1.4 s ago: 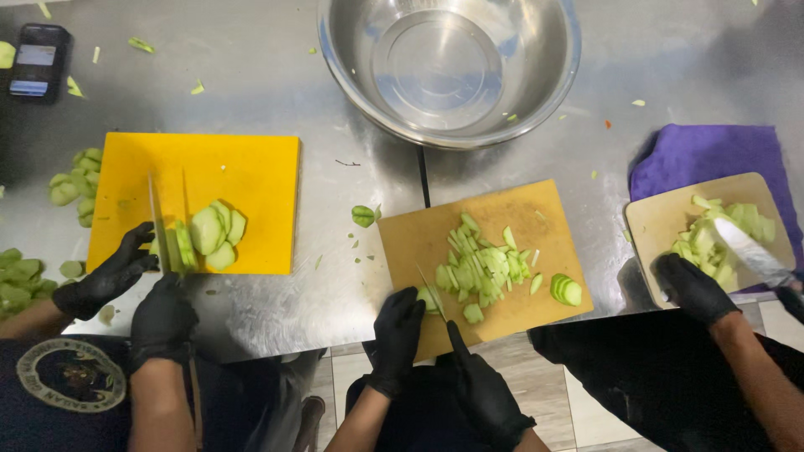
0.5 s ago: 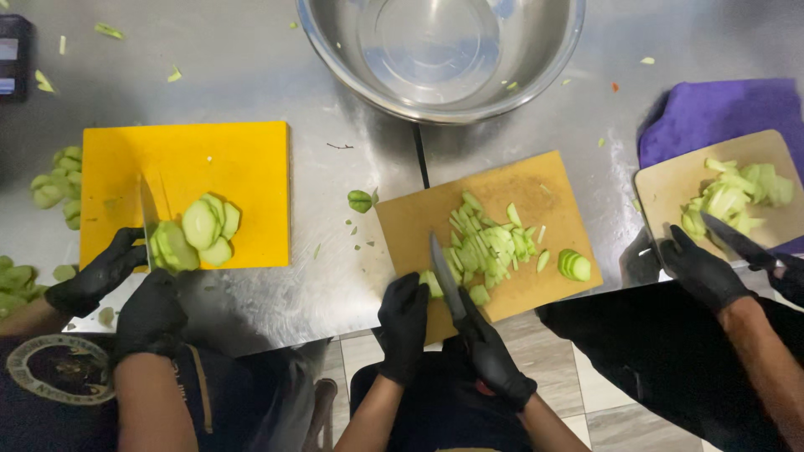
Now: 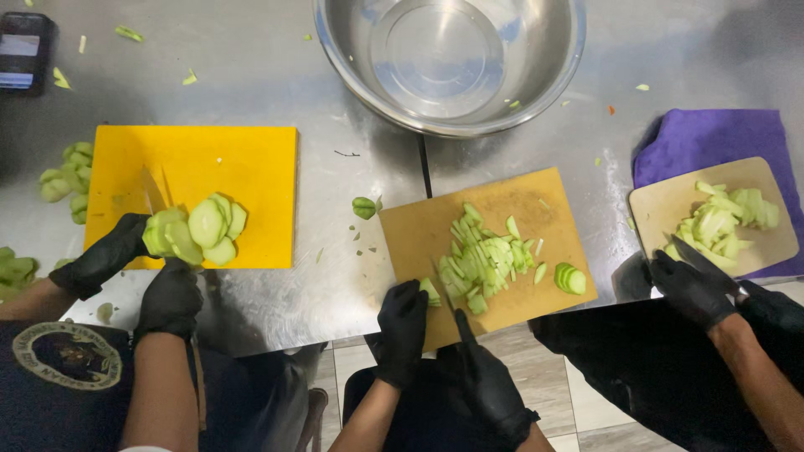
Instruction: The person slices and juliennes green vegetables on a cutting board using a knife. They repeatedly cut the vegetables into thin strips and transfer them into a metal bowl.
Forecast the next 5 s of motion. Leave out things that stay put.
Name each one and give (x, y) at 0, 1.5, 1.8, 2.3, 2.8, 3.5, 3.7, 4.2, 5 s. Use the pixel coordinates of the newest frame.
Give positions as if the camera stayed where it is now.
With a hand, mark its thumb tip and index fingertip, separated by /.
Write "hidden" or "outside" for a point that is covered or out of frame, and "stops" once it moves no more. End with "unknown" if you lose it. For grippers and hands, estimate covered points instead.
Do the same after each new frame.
red-handled knife: (452, 305) (441, 316) (438, 315) (436, 312) (430, 301) (436, 313) (434, 318) (435, 319) (509, 313)
right hand: (459, 358)/(465, 309) (451, 374)/(453, 323) (452, 380)/(449, 324) (445, 371)/(444, 318) (433, 354)/(439, 308) (444, 369)/(446, 324) (443, 370)/(444, 322) (448, 369)/(446, 333) (508, 329)/(508, 296)

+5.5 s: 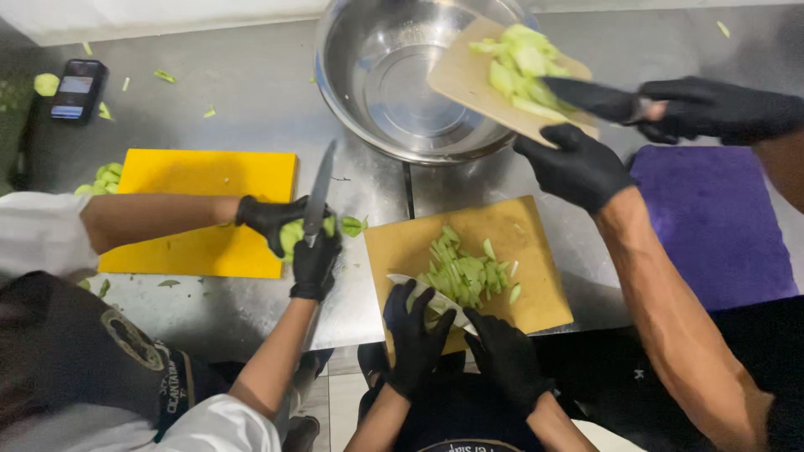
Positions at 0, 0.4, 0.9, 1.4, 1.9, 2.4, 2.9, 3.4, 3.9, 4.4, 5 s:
red-handled knife: (437, 303) (462, 313) (534, 266) (537, 251) stops
stack of green vegetable slices: hidden (318, 234) (318, 234) (325, 233) (324, 240) (328, 244) (317, 244) (312, 248) (320, 256) (334, 245) (320, 243)
stack of round vegetable slices: hidden hidden hidden hidden hidden hidden hidden hidden (408, 213) (574, 229) (573, 229)
left hand: (450, 314)/(428, 289) (350, 271)/(339, 254) (419, 302)/(413, 286) (342, 266)/(296, 198) (307, 252)/(265, 207) (204, 258)/(218, 277) (227, 280)/(233, 267) (305, 258)/(290, 225) (327, 266)/(306, 232) (343, 258)/(330, 222) (425, 340)/(406, 290)
right hand: (460, 329)/(457, 306) (461, 153)/(463, 156) (514, 209)/(510, 208) (360, 260)/(364, 241) (321, 235)/(336, 201) (344, 281)/(340, 207) (316, 274)/(314, 212) (315, 261)/(316, 219) (412, 230)/(432, 190) (548, 257)/(559, 224) (564, 268)/(545, 256)

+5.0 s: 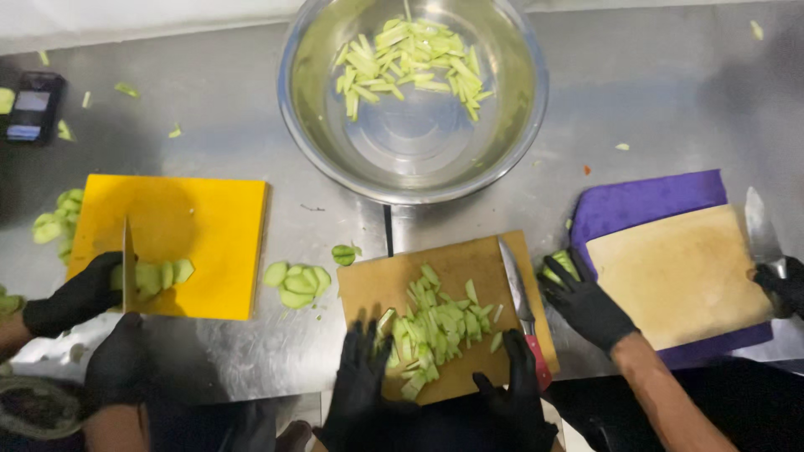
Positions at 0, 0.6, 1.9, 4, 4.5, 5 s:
tan cutting board: (446, 320) (441, 324) (464, 184) hidden hidden (401, 221)
pile of green vegetable strips: (435, 326) (435, 326) (438, 166) (395, 68) (411, 74) (411, 74)
left hand: (406, 379)/(386, 327) (376, 381)/(339, 359) (326, 234)/(358, 214) unknown
right hand: (559, 303)/(539, 287) (541, 304)/(534, 286) (585, 179)/(585, 155) (426, 103)/(431, 68) (433, 67)/(460, 32) (462, 127)/(477, 111)

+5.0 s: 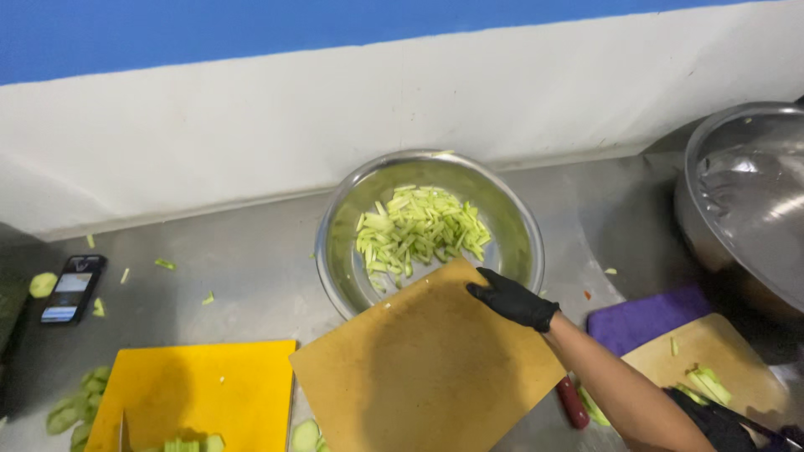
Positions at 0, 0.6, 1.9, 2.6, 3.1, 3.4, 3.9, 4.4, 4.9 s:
red-handled knife: (570, 399) (570, 399) (570, 399) (570, 399) (570, 399) (570, 399) (570, 399) (563, 372) (572, 372)
tan cutting board: (427, 370) outside outside stops
stack of green vegetable slices: (309, 438) (309, 438) outside outside outside outside outside outside outside
left hand: outside/(154, 433) outside outside/(277, 444) outside/(447, 429) outside/(440, 443) outside/(443, 440) outside/(409, 430) outside/(441, 432) outside/(428, 427)
right hand: (471, 278)/(479, 259) (577, 412)/(586, 393) outside/(337, 425) (425, 447)/(423, 410) (316, 443)/(305, 422) (478, 450)/(480, 423) outside/(465, 440) (545, 413)/(556, 391) (563, 391)/(569, 362)

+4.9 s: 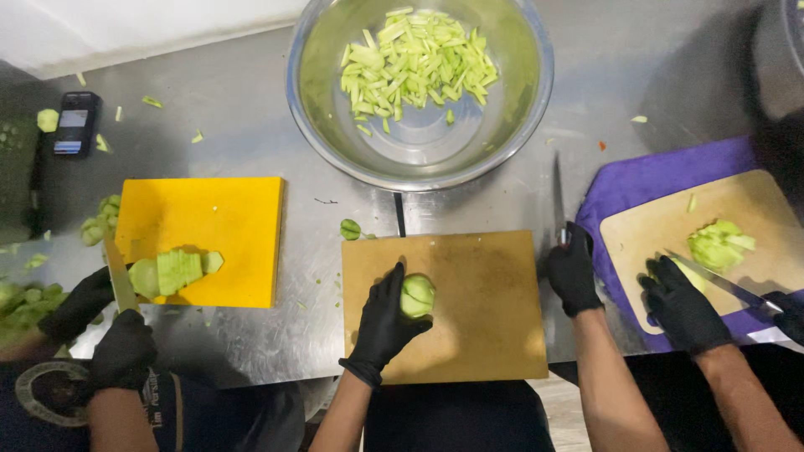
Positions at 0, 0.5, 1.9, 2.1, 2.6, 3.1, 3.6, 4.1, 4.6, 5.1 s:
red-handled knife: (559, 213) (479, 300) (455, 319) (453, 320) (456, 320) (455, 330) (454, 323) (455, 312) (450, 326) (449, 328)
stack of green vegetable slices: (417, 295) (415, 295) (429, 299) stops
left hand: (434, 323)/(404, 260) (419, 308)/(404, 264) (429, 326)/(420, 280) (432, 324)/(417, 283) (432, 323)/(420, 287) (431, 325)/(419, 293) (430, 324)/(418, 292) (430, 324)/(418, 295) (423, 309)/(417, 298) (421, 313)/(415, 300)
right hand: (553, 240)/(567, 213) (486, 338)/(491, 315) (463, 365)/(469, 327) (463, 373)/(466, 330) (465, 359)/(464, 320) (473, 393)/(467, 343) (470, 376)/(469, 332) (468, 356)/(470, 321) (462, 374)/(460, 333) (466, 382)/(462, 342)

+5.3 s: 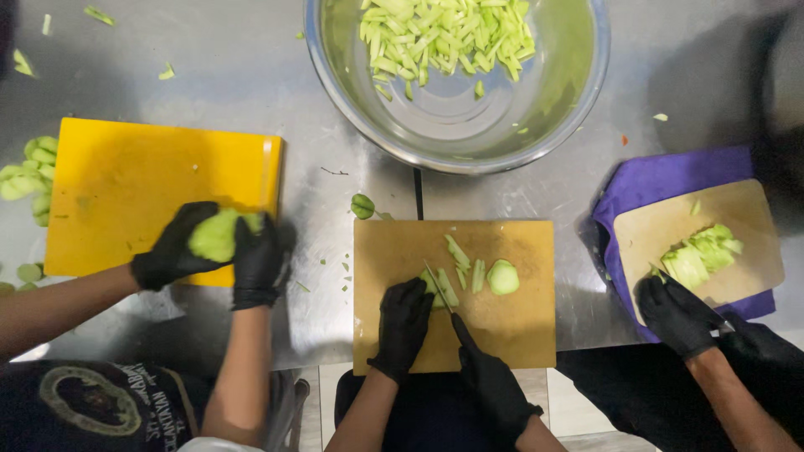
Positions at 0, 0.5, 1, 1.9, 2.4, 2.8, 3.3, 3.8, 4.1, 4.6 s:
red-handled knife: (448, 305) (455, 318) (449, 292) (433, 308) (455, 313) (498, 324) (493, 336) (565, 440) stops
stack of green vegetable slices: (438, 288) (438, 289) (438, 286) (452, 282) (452, 282) (484, 267) (497, 272) stops
sliced green chayote: (221, 235) (221, 235) (221, 235) (221, 235) (221, 235) (221, 235) (221, 235) (305, 259) (316, 252) (287, 269)
left hand: (429, 297)/(424, 284) (432, 298)/(426, 286) (431, 298)/(426, 288) (429, 305)/(428, 298) (426, 306)/(425, 298) (464, 287)/(469, 269) (472, 298)/(431, 243) (330, 256)/(280, 221) (335, 255)/(293, 180) (336, 247)/(303, 199)
right hand: (460, 357)/(460, 316) (463, 364)/(465, 324) (458, 331)/(463, 289) (461, 369)/(458, 323) (467, 358)/(470, 326) (507, 353)/(515, 318) (487, 358)/(483, 329) (453, 317)/(459, 290) (339, 236)/(351, 200) (324, 248)/(319, 201)

